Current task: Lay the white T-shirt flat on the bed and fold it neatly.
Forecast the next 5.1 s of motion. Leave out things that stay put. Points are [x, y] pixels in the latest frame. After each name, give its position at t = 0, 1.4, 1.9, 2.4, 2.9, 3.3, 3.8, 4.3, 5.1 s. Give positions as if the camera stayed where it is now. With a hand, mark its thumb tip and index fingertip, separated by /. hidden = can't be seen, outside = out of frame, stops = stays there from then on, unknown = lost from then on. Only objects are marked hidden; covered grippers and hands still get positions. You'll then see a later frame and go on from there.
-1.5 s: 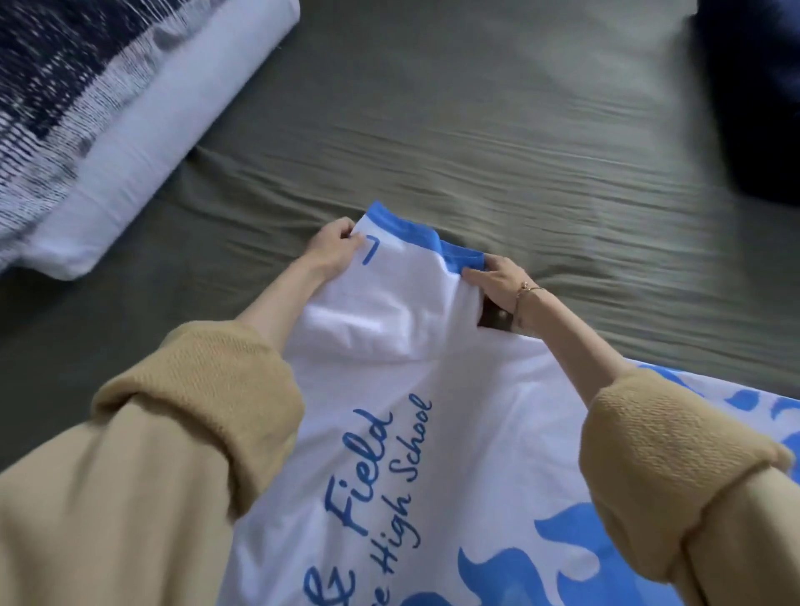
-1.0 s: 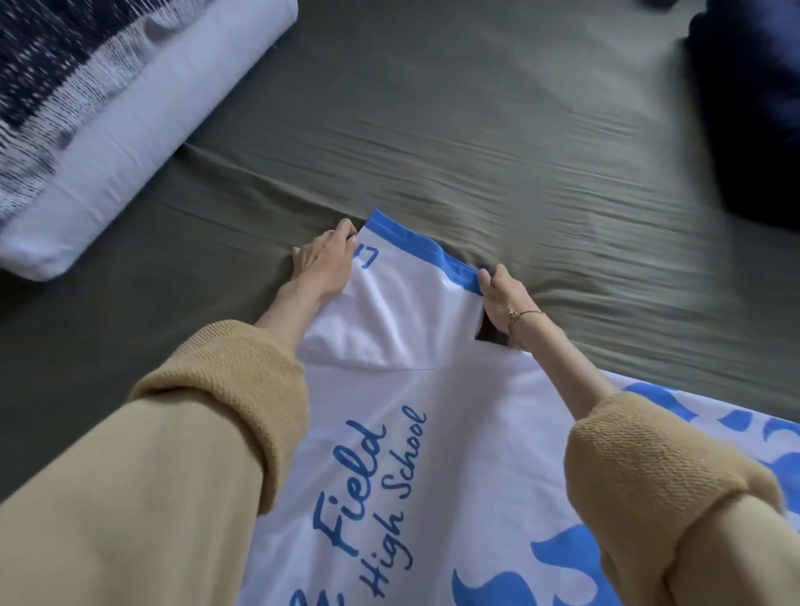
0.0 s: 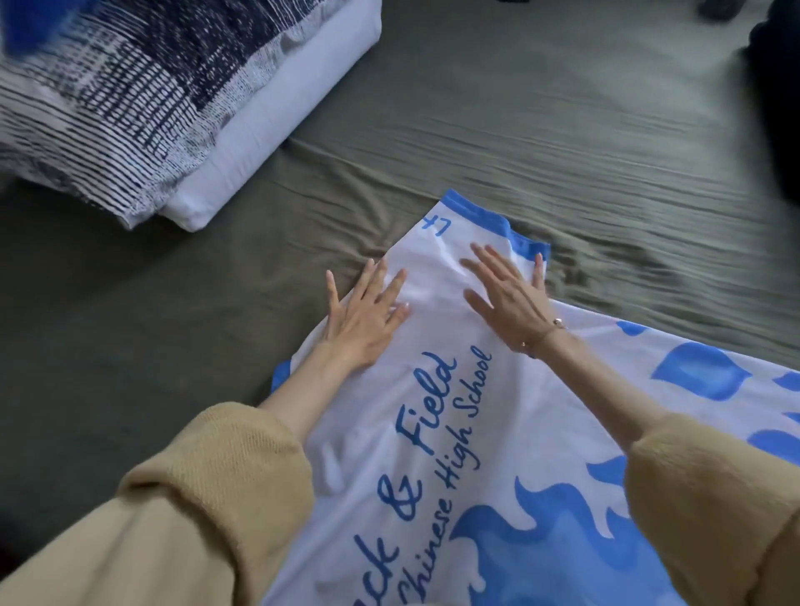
white T-shirt with blue flame print: [525, 481] outside outside outside outside outside outside outside outside
left hand: [404, 300]/[403, 263] [242, 490]/[201, 527] outside outside outside outside outside outside outside
right hand: [464, 284]/[465, 254] outside/[312, 582] outside outside outside outside outside outside outside

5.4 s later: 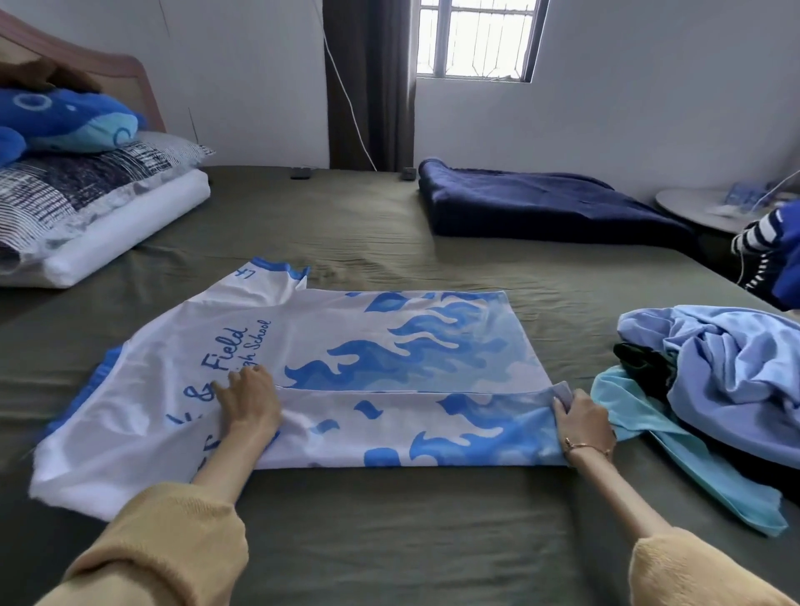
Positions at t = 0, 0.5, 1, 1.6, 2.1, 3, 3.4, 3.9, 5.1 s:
white T-shirt with blue flame print: [319, 381] [321, 387] [324, 383] [336, 389] [303, 370] [301, 386] [295, 382] [296, 378] [326, 393]
left hand: [260, 382]/[258, 373] [421, 426]/[417, 387] [344, 445]/[355, 411] [52, 495]/[94, 474] [53, 410]/[86, 442] [42, 445]/[41, 431] [52, 445]/[48, 431] [53, 438]/[54, 420] [169, 484]/[216, 417]
right hand: [559, 399]/[573, 406] [442, 431]/[447, 392] [393, 438]/[399, 400] [196, 500]/[178, 481] [210, 309]/[213, 309] [249, 346]/[275, 350] [181, 352]/[182, 359] [169, 437]/[163, 419] [490, 464]/[460, 409]

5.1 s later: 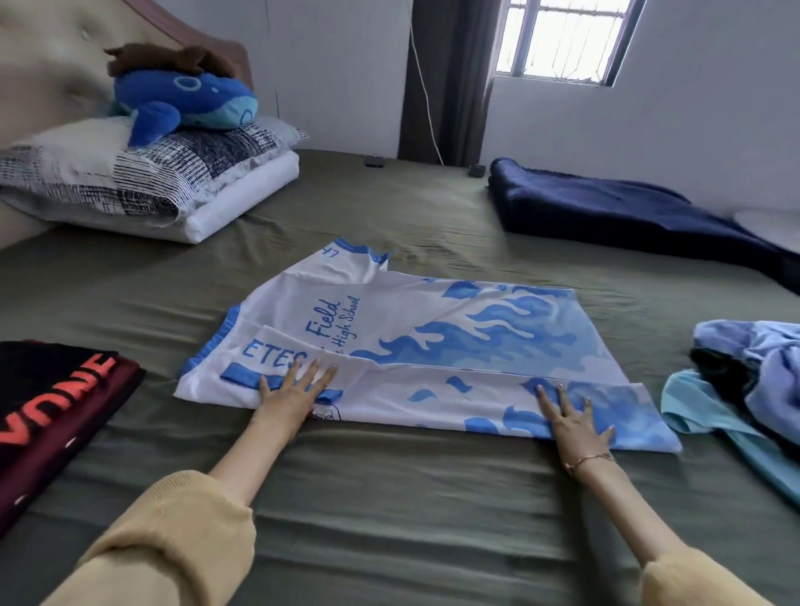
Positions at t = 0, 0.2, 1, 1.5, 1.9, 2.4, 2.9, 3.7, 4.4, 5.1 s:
white T-shirt with blue flame print: [419, 356] [430, 370] [449, 482] [447, 500] [451, 494] [440, 487] [447, 489] [436, 535] [428, 530] [425, 523]
left hand: [295, 408]/[331, 362] [283, 432]/[329, 382] [239, 590]/[311, 504] [279, 599]/[304, 513] [386, 437]/[388, 432] [408, 363]/[427, 344] [385, 365]/[391, 362] [369, 470]/[373, 469] [497, 527]/[496, 478] [550, 499]/[553, 451]
right hand: [565, 436]/[539, 386] [576, 467]/[556, 404] outside/[643, 548] outside/[651, 569] [597, 467]/[588, 454] [566, 383]/[547, 347] [637, 412]/[613, 410] [726, 526]/[711, 520] [593, 535]/[587, 482] [694, 475]/[716, 472]

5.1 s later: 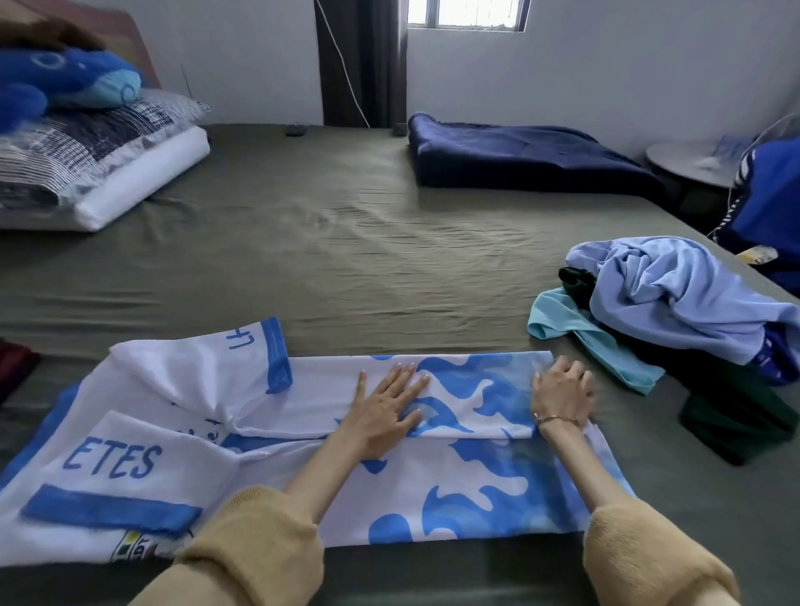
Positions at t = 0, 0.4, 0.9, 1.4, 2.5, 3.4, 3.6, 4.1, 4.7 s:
white T-shirt with blue flame print: [319, 444] [317, 445] [319, 443] [322, 450] [279, 440] [287, 446] [293, 445] [284, 450] [290, 447]
left hand: [420, 406]/[425, 368] [425, 395]/[428, 360] [418, 392]/[417, 356] [298, 375]/[314, 359] [118, 378]/[134, 374] [84, 419]/[80, 412] [84, 420]/[83, 414] [102, 404]/[132, 424] [113, 423]/[118, 443]
right hand: [542, 370]/[561, 365] [556, 357]/[559, 353] [465, 377]/[468, 349] [368, 375]/[372, 360] [106, 473]/[116, 464] [124, 411]/[154, 413] [139, 379]/[176, 384] [207, 406]/[239, 400] [221, 420]/[255, 409]

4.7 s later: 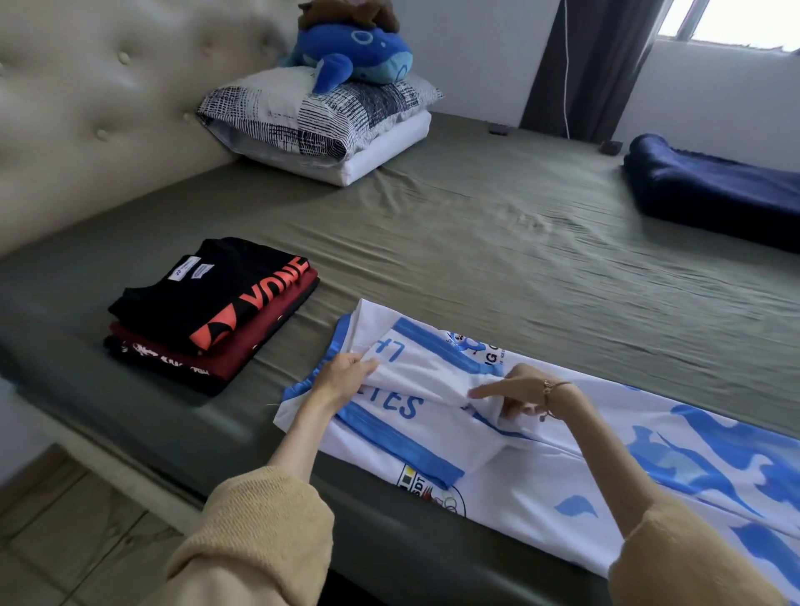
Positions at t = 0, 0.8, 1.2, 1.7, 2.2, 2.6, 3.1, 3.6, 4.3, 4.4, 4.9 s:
white T-shirt with blue flame print: [531, 447] [543, 455] [558, 457] [541, 456] [570, 470] [549, 451] [501, 441] [462, 418] [443, 415] [436, 412] [432, 409]
left hand: [377, 359]/[376, 377] [356, 353]/[353, 346] [451, 390]/[450, 353] [614, 441]/[596, 397] outside/[763, 470] [715, 475]/[711, 470] [537, 398]/[548, 407] [376, 354]/[399, 363] [329, 341]/[331, 347] [329, 350]/[333, 335] unknown
right hand: [468, 393]/[509, 397] [489, 412]/[500, 403] [470, 414]/[471, 375] [692, 477]/[706, 440] outside outside [563, 406]/[568, 386] [377, 355]/[391, 342] [438, 372]/[427, 360] [466, 378]/[462, 361] [551, 417]/[582, 425]

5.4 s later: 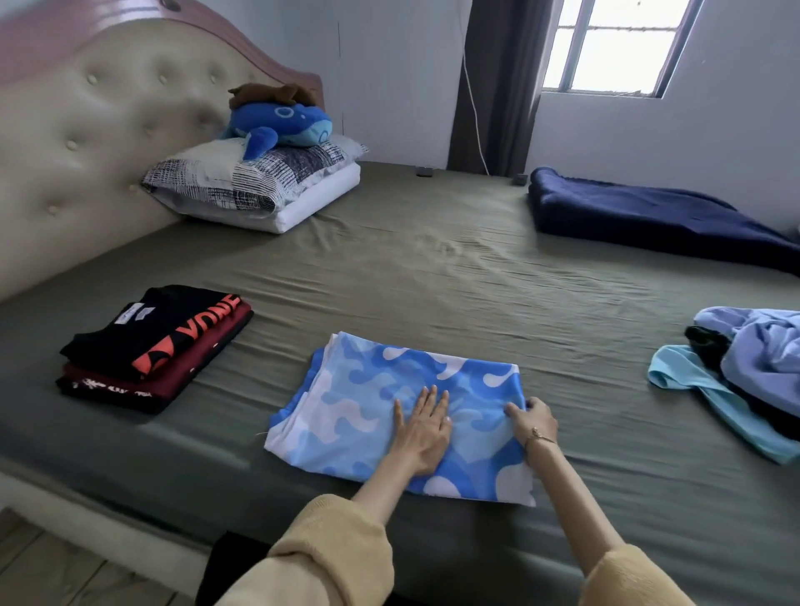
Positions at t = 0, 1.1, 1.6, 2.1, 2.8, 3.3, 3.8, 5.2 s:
white T-shirt with blue flame print: [402, 419] [461, 443] [448, 437] [450, 437] [384, 328] [386, 409] [377, 406] [155, 320]
left hand: [444, 412]/[441, 385] [449, 367]/[468, 399] [415, 395]/[413, 411] [426, 398]/[421, 410] [343, 309]/[348, 298] [316, 417]/[337, 403] [349, 403]/[337, 400] [81, 320]/[64, 329]
right hand: [509, 407]/[512, 412] [462, 389]/[458, 389] [432, 400]/[425, 396] [477, 402]/[492, 415] [423, 317]/[420, 302] [446, 433]/[426, 434] [399, 392]/[395, 394] [171, 298]/[164, 295]

